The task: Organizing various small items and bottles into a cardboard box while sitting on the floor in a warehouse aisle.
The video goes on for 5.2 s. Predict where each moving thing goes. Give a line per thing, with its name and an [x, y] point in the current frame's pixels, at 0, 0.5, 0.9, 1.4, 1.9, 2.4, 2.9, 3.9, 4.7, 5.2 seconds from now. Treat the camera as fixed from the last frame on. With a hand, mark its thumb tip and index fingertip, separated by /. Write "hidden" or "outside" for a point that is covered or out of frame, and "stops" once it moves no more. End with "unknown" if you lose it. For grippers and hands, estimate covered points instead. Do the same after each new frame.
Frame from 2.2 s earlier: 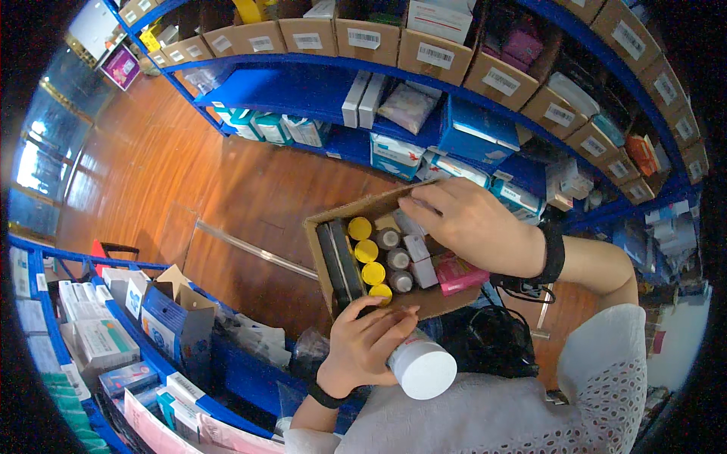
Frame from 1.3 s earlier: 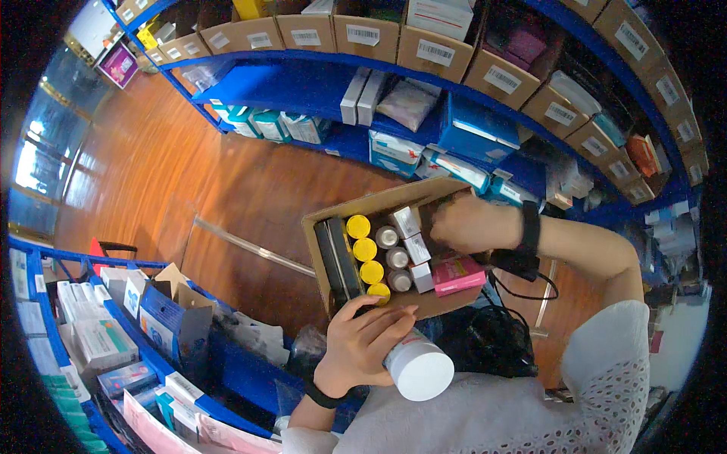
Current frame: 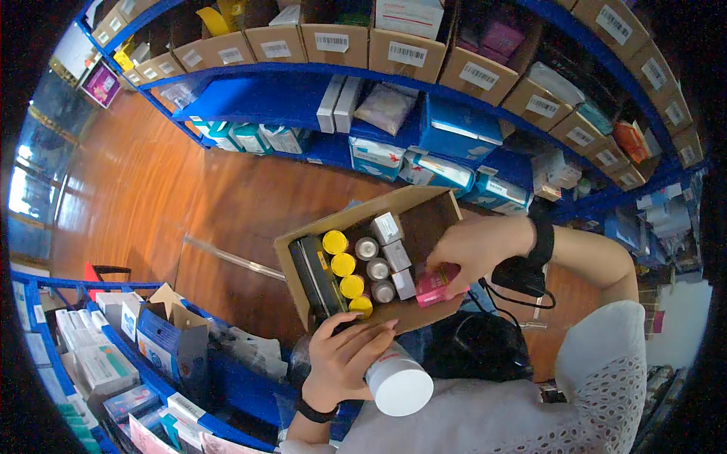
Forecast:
pink box: [437, 285] [434, 238] [428, 231] [428, 231] [428, 231] [426, 239] [425, 253] [393, 232] [384, 235] [384, 235]
flat clear plastic packet: hidden [453, 274] [457, 272] [471, 234] [434, 232] [432, 241] [427, 263] hidden hidden hidden
right hand: [448, 303]/[440, 275] [465, 233]/[439, 213] [489, 268]/[478, 251] [492, 223]/[492, 216] [446, 213]/[444, 199] [447, 224]/[448, 210] [441, 255]/[430, 233] [403, 269]/[396, 199] [434, 291]/[402, 227] [432, 386]/[381, 354]

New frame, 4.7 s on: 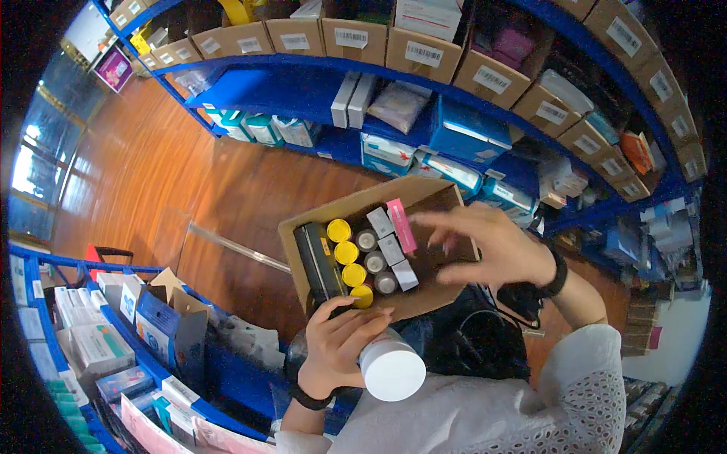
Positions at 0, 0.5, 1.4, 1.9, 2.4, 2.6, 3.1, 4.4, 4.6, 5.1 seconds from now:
open cardboard box: [376, 251] [376, 250] [368, 248] [373, 247] [378, 253] [379, 251] [383, 252] [358, 246] [358, 245] [334, 259]
white-capped bottle: [391, 365] [414, 354] [406, 224] [409, 217] [400, 224] stops
left hand: [393, 353]/[383, 321] [401, 358]/[383, 317] [378, 336]/[377, 313] [382, 339]/[383, 313] [390, 341]/[393, 317] [392, 337]/[391, 316] [392, 338]/[393, 316] [297, 290]/[312, 295] [289, 281]/[306, 293] [259, 270]/[277, 274]
right hand: [441, 283]/[414, 217] [436, 376]/[391, 336] [432, 236]/[408, 207] [429, 230]/[410, 204] [435, 285]/[417, 281] [433, 280]/[412, 277] [430, 278]/[411, 274] [444, 307]/[447, 297] [445, 312]/[444, 293] [425, 314]/[433, 284]

